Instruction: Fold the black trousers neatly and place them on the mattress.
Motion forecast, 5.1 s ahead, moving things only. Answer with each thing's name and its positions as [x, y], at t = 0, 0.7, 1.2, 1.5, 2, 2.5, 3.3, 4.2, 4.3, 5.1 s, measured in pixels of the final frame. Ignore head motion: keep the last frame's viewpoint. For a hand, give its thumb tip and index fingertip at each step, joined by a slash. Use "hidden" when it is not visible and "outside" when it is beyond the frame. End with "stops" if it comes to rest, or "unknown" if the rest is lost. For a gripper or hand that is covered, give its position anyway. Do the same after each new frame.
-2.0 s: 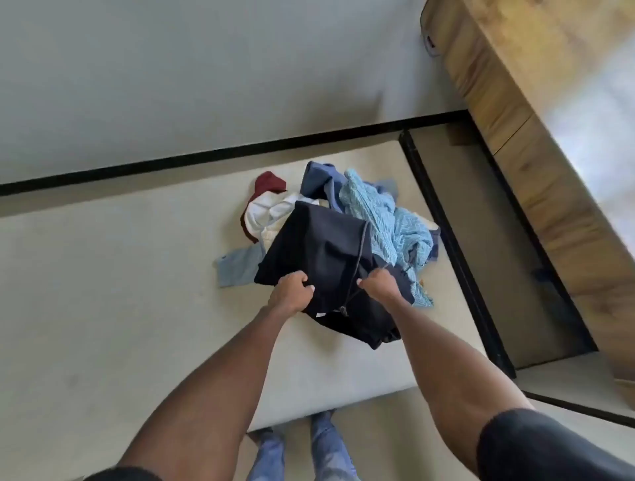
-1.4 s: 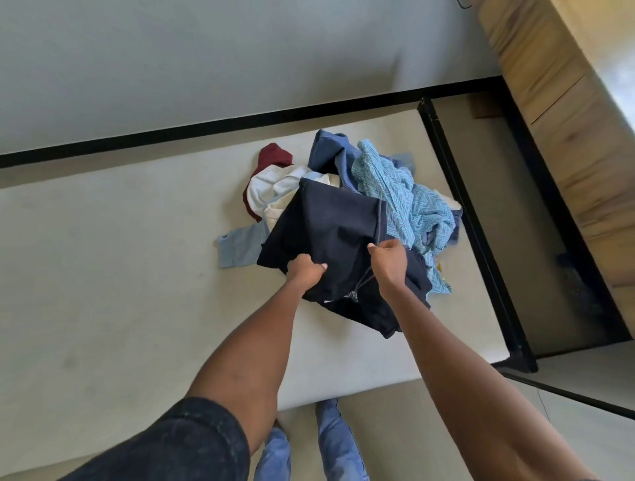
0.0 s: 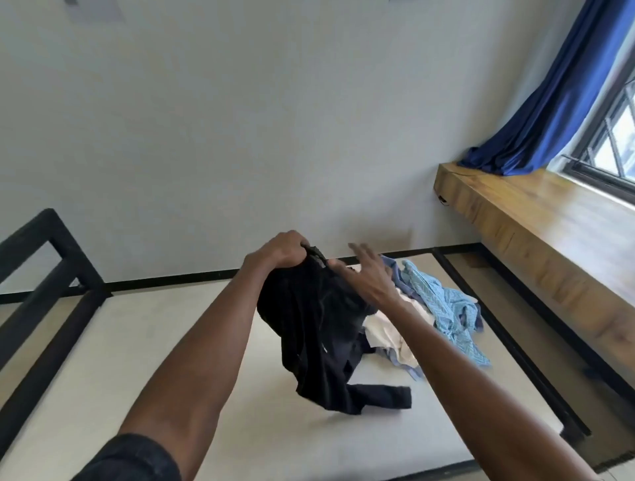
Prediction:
black trousers: [317, 327] [325, 297] [301, 299] [279, 307] [245, 288] [253, 242] [265, 302] [263, 302] [264, 297] [200, 251]
left hand: [294, 255]/[309, 261] [242, 240]/[252, 238] [232, 230]/[252, 224] [226, 245]/[224, 240] [203, 212]/[195, 206] [172, 140]/[161, 158] [264, 240]/[266, 245] [260, 232]/[256, 224] [258, 226]/[245, 202] [194, 122]/[200, 112]
right hand: [333, 264]/[350, 247] [377, 217]/[366, 221] [370, 226]/[359, 223] [329, 236]/[341, 245] [320, 221]/[321, 213] [307, 152]/[309, 160] [267, 246]/[267, 247] [268, 242]/[272, 218] [270, 234]/[278, 211] [251, 253]/[257, 247]

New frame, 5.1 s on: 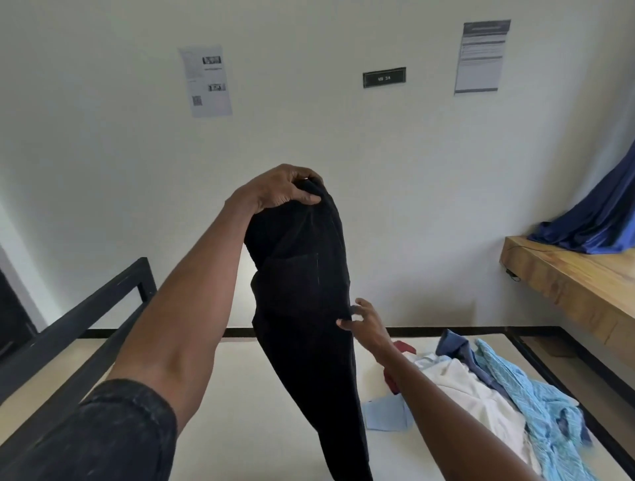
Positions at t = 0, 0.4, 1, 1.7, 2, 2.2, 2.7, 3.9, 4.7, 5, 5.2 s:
black trousers: [308, 317] [286, 318] [347, 429] [299, 473] [286, 473] outside outside outside outside outside outside
left hand: [318, 201]/[322, 193] [271, 190]/[275, 178] [225, 366]/[224, 368] outside outside outside outside/[236, 475] outside outside outside/[379, 477] [385, 474]/[375, 453]
right hand: [338, 321]/[342, 314] [320, 339]/[320, 331] [371, 385]/[379, 391] outside outside/[276, 475] outside/[268, 480] outside outside outside outside/[453, 473] [446, 475]/[448, 473]

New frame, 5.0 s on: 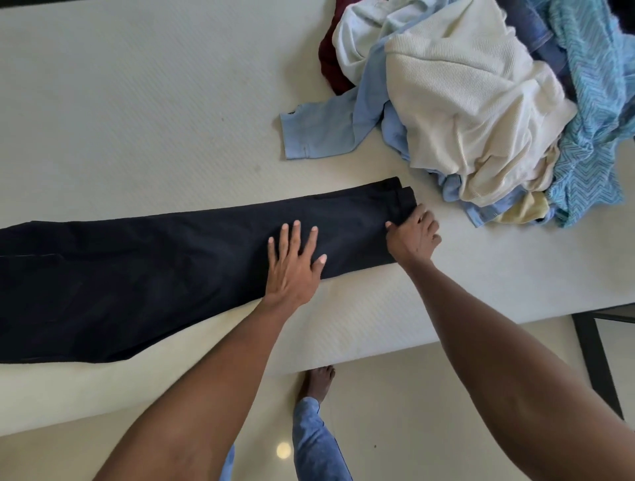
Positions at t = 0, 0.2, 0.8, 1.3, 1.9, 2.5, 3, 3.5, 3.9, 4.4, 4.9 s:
black trousers: [174, 273] [185, 271] [188, 268] [196, 266] [96, 290] [29, 295] [28, 290] [71, 281] [107, 285] [40, 291] [62, 293]
left hand: [322, 255]/[311, 227] [319, 224]/[306, 197] [294, 210]/[296, 205] [317, 233]/[315, 215] [276, 188]/[298, 212] outside outside [60, 299]/[39, 252] [141, 300]/[119, 259] [11, 268]/[64, 281] outside
right hand: [391, 222]/[422, 207] [414, 213]/[417, 210] [414, 208]/[427, 218] [391, 213]/[418, 213] [271, 233]/[283, 233] [78, 296]/[100, 270] [17, 303]/[42, 268] [136, 274]/[175, 265] [187, 272]/[197, 265] [9, 312]/[23, 301] [55, 299]/[86, 259]

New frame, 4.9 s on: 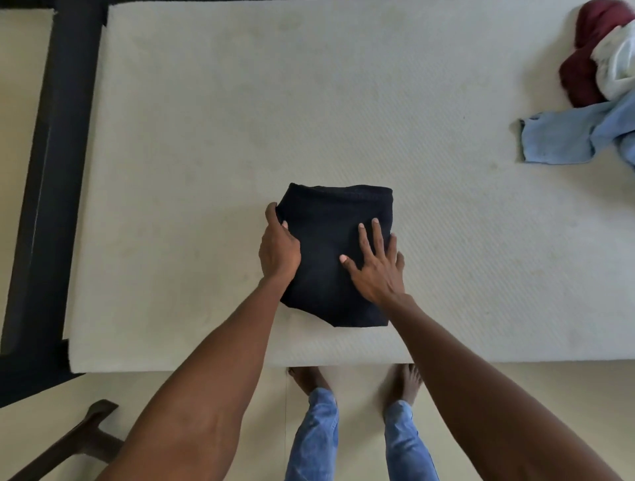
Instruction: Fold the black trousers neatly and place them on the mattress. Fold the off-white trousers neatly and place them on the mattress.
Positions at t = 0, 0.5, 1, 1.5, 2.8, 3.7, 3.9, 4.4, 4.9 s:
black trousers: [332, 253] [332, 253] [332, 253] [335, 256] [179, 233] stops
left hand: [281, 225]/[273, 206] [334, 244]/[303, 204] [326, 239]/[294, 208] [314, 256]/[306, 255] [344, 246]/[339, 217] outside outside outside outside
right hand: [343, 257]/[362, 226] [333, 225]/[350, 193] [358, 288]/[379, 259] [360, 250]/[368, 244] [452, 238]/[453, 225] outside outside outside outside

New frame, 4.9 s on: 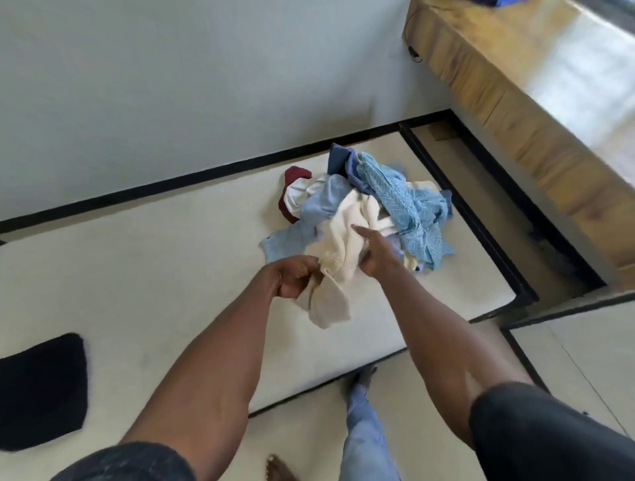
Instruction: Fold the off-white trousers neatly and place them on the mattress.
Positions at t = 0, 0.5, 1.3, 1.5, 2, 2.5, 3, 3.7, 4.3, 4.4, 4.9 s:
off-white trousers: [337, 253] [291, 315] [267, 277] [276, 264] [248, 292] [232, 323] [218, 318] [202, 311] [212, 301] [203, 291] [143, 196]
left hand: [332, 277]/[340, 277] [256, 286]/[268, 284] [219, 270]/[188, 222] [274, 268]/[194, 222] [155, 223]/[168, 222] [179, 247]/[181, 207] [102, 201]/[82, 194] outside outside outside outside
right hand: [349, 226]/[350, 230] [276, 323]/[271, 297] [282, 223]/[272, 233] [238, 173]/[231, 175] [178, 280]/[198, 250] [158, 240]/[175, 236] [211, 284]/[212, 239] [255, 191]/[251, 188] [288, 174]/[270, 172] [275, 138]/[259, 129] outside

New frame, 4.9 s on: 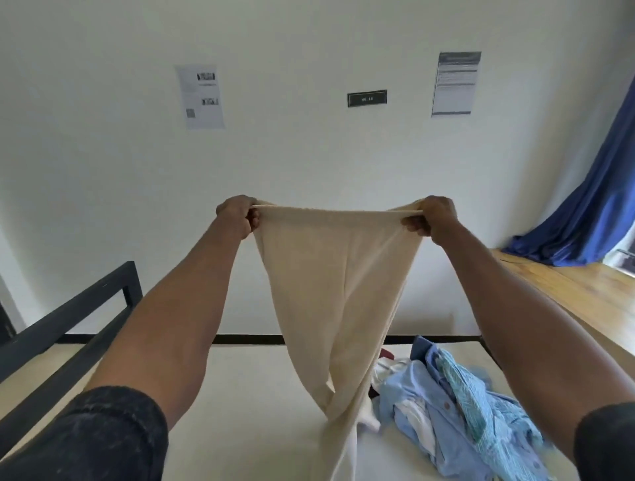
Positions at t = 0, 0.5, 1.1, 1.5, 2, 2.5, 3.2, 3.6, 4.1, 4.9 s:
off-white trousers: [335, 317] [340, 359] [345, 347] [346, 339] [350, 280] [350, 291] [320, 297] [321, 318] [336, 347] [337, 371]
left hand: [257, 208]/[258, 205] [251, 264]/[256, 266] [276, 246]/[272, 236] [259, 222]/[260, 227] [338, 117]/[351, 124] [342, 151]/[348, 154] [325, 175]/[324, 171] [290, 209]/[292, 202] [289, 208]/[295, 206] [329, 264]/[326, 258]
right hand: [420, 214]/[408, 218] [434, 267]/[423, 272] [426, 248]/[423, 249] [431, 230]/[431, 241] unknown

